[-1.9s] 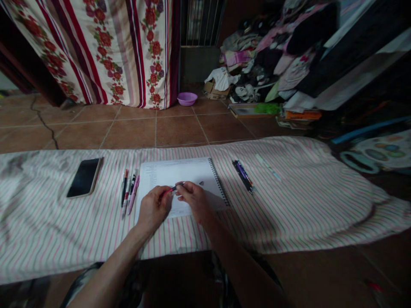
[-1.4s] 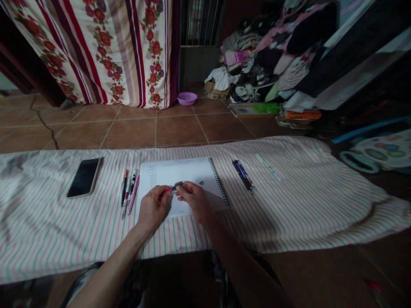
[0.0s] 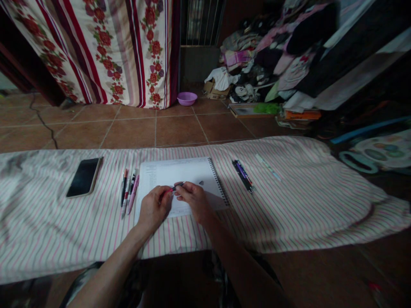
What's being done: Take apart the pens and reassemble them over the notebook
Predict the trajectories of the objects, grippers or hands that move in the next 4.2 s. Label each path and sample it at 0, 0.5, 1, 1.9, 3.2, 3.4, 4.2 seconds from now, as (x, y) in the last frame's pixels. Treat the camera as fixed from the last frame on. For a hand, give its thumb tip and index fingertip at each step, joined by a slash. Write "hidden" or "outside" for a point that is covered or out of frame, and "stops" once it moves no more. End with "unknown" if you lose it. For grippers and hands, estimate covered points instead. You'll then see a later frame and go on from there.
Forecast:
small pen tip cone: (201, 182) (201, 182) (201, 182) (198, 180) (190, 186) stops
right hand: (175, 187)/(176, 189) (176, 186)/(177, 190) (202, 179)/(198, 175) (198, 180)/(196, 179) (192, 186)/(187, 184) stops

